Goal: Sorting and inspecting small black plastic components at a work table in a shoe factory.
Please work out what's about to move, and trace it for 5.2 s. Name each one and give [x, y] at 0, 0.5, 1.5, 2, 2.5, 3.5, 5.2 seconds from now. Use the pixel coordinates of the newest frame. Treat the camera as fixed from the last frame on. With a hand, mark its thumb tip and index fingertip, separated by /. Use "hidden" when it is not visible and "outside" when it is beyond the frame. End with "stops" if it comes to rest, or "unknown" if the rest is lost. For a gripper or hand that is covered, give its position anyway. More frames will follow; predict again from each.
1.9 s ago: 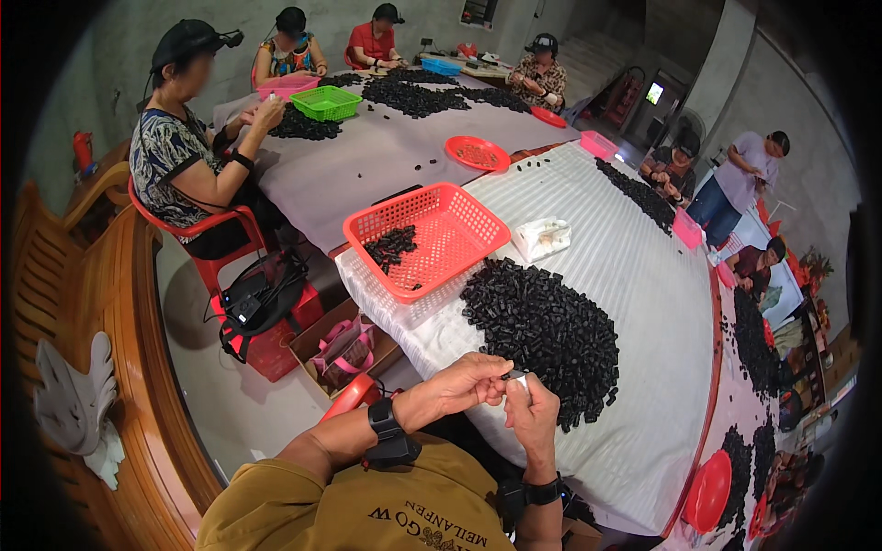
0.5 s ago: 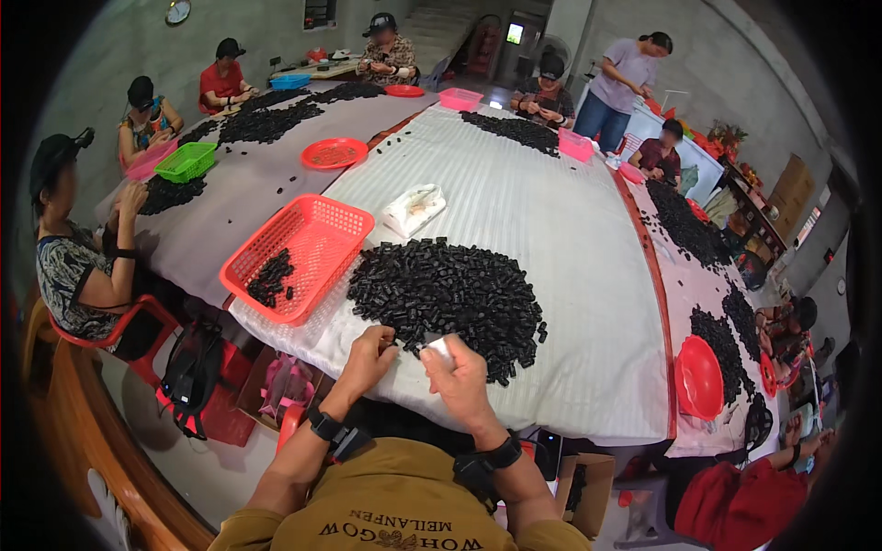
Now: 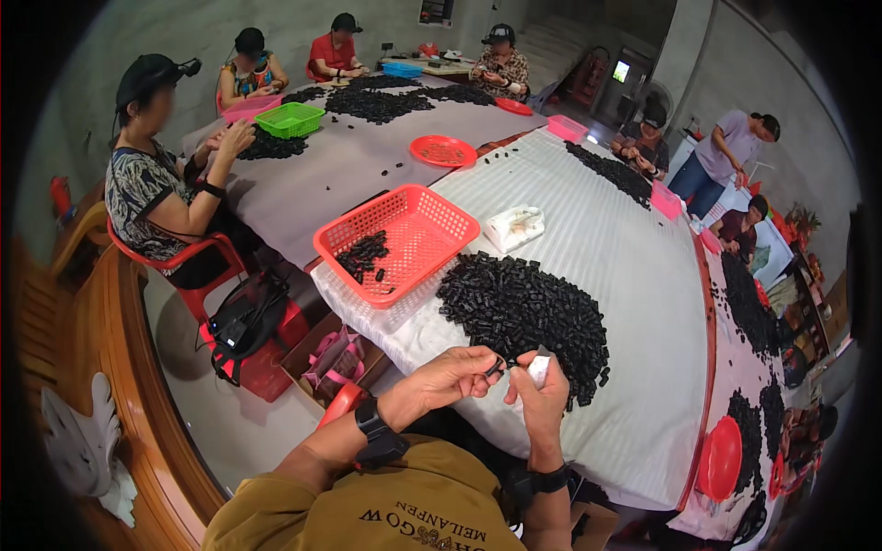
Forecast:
small blade with white-wrapped handle: [539, 366] [527, 371] [541, 376] [535, 368] [528, 368] [521, 371] [532, 368]
left hand: [490, 355]/[499, 365] [497, 361]/[500, 370] [491, 353]/[503, 353] [490, 350]/[503, 349] [493, 357]/[496, 364] [492, 363]/[495, 369] [501, 370]/[499, 372]
right hand: [514, 369]/[521, 364] [502, 372]/[508, 363] [518, 376]/[524, 363] [515, 368]/[517, 367] [508, 367]/[511, 368] [501, 373]/[506, 378] [510, 366]/[509, 371]

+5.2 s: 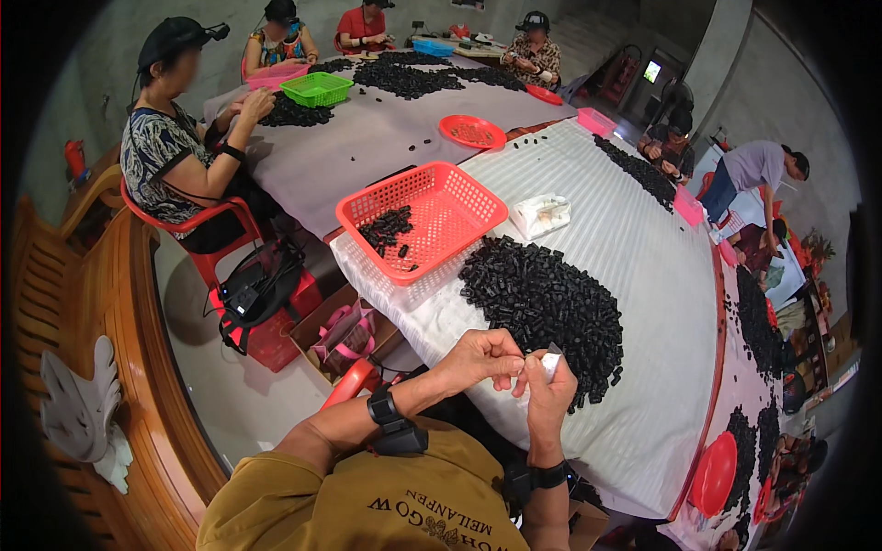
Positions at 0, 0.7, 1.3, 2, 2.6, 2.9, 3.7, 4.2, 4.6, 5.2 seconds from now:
small blade with white-wrapped handle: [551, 361] [572, 361] [566, 362] [549, 363] [532, 363] [531, 363] [526, 368] [530, 363] stops
left hand: [520, 361]/[517, 363] [438, 251]/[429, 243] [495, 334]/[485, 320] [515, 345]/[516, 358] stops
right hand: [530, 358]/[527, 362] [556, 354]/[550, 356] [549, 355]/[544, 359] [522, 361]/[531, 349] [528, 360]/[524, 363] [524, 361]/[519, 370] [518, 365]/[516, 380] stops

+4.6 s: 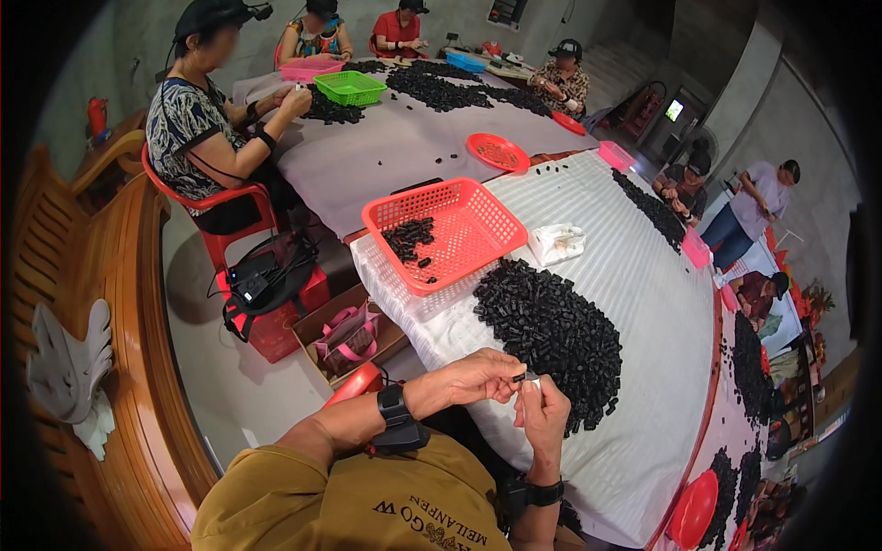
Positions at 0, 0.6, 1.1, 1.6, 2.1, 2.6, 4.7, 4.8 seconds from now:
small blade with white-wrapped handle: [533, 384] [533, 380] [532, 383] [534, 382] [530, 382] [529, 378] [556, 382] [555, 381]
left hand: [522, 364]/[520, 378] [523, 365]/[520, 378] [522, 364]/[517, 377] [522, 362]/[519, 377] [522, 365]/[517, 377] [522, 362]/[517, 376] [507, 325]/[506, 336] [509, 331]/[509, 343]
right hand: [528, 383]/[523, 396] [526, 382]/[522, 397] [525, 381]/[522, 397] [529, 380]/[523, 394] [524, 382]/[519, 396] [525, 381]/[519, 395] [539, 376]/[540, 384] [536, 377]/[539, 383]

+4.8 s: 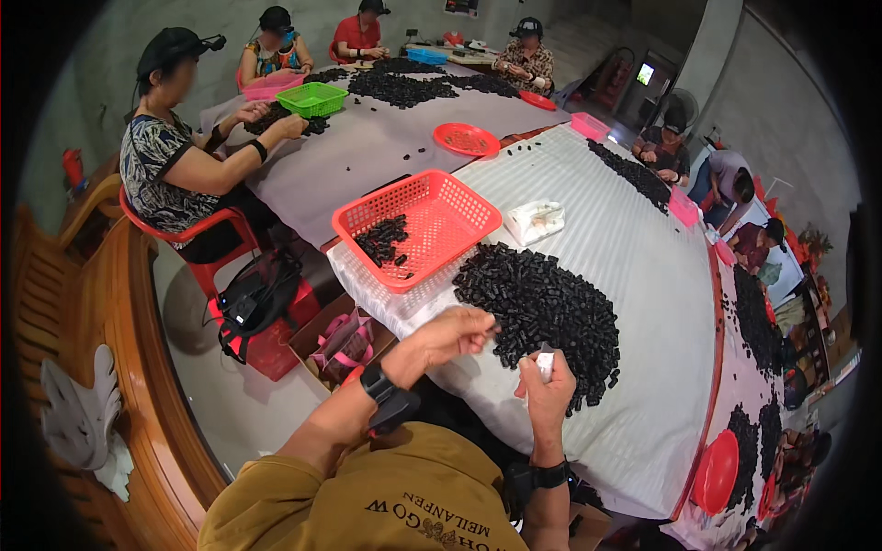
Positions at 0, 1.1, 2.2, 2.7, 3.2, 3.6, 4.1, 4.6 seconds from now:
small blade with white-wrapped handle: [544, 361] [540, 367] [523, 367] [523, 367] [519, 372] [526, 368] stops
small black plastic component: [495, 328] [518, 360] [507, 357] stops
left hand: [491, 316]/[494, 328] [511, 358]/[511, 367] [505, 346]/[509, 358] stops
right hand: [524, 359]/[528, 365] [515, 367]/[518, 358] [523, 367]/[519, 367] [517, 367]/[515, 379] [514, 371]/[510, 385] [518, 366]/[516, 381] stops

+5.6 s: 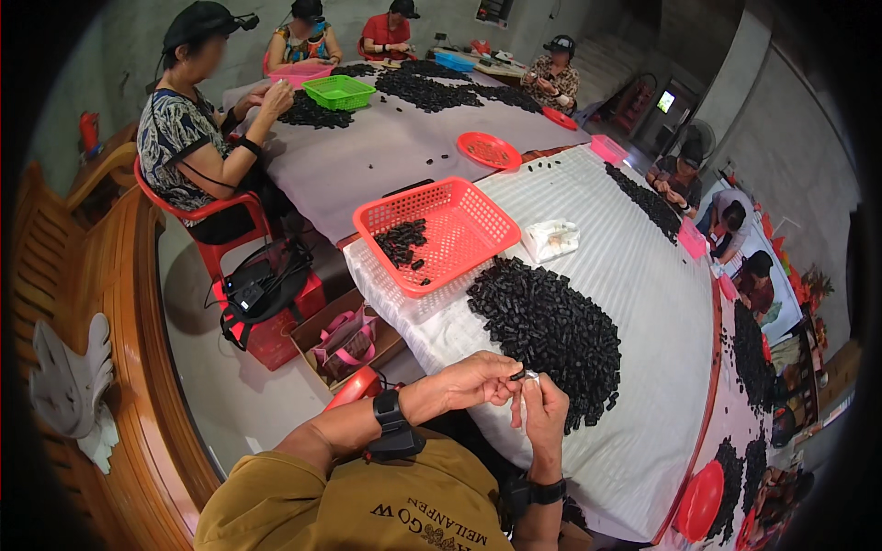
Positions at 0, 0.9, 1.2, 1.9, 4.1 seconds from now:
small blade with white-wrapped handle: [532, 379] [540, 376] [557, 374] [557, 380] [526, 381]
small black plastic component: [517, 375] [480, 301] hidden hidden hidden
left hand: [518, 362]/[514, 379] [480, 300]/[477, 310] [444, 258]/[438, 253] [484, 323]/[486, 316] [513, 362]/[511, 379]
right hand: [527, 380]/[521, 397] [537, 377]/[526, 391] [553, 375]/[541, 389] [545, 376]/[540, 387] [522, 384]/[515, 397]

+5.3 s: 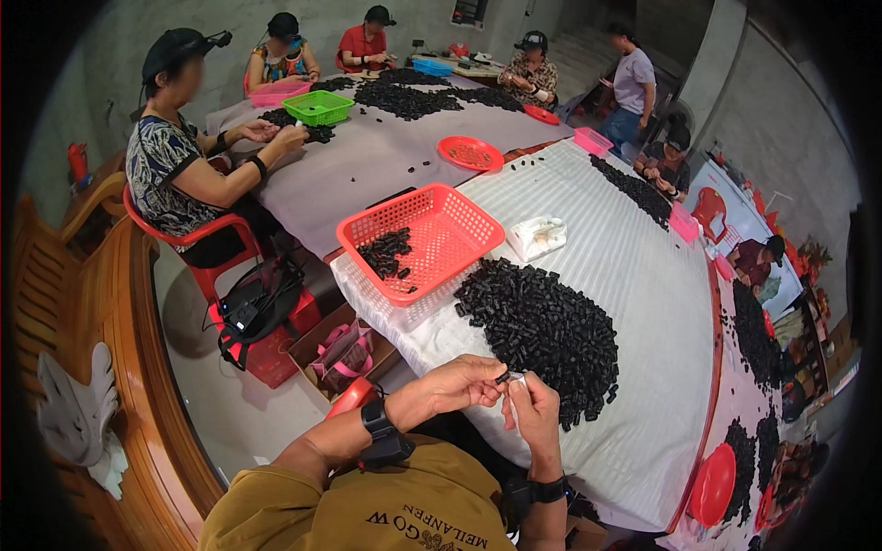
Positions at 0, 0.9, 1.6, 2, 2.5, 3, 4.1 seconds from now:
small blade with white-wrapped handle: [517, 382] [537, 378] [548, 377] [549, 377] [535, 381] [537, 382] [518, 381]
small black plastic component: hidden hidden hidden [494, 356] [511, 376] [510, 381] [503, 376]
left hand: [500, 364]/[504, 377] [447, 284]/[447, 293] [472, 327]/[474, 317] [491, 350]/[500, 357] [505, 371]/[505, 383] [506, 376]/[509, 386] [502, 361]/[506, 377]
right hand: [515, 383]/[507, 395] [528, 378]/[526, 391] [539, 378]/[538, 390] [529, 377]/[531, 377] [513, 381]/[517, 381] [515, 386]/[515, 380] [514, 381]/[513, 396]

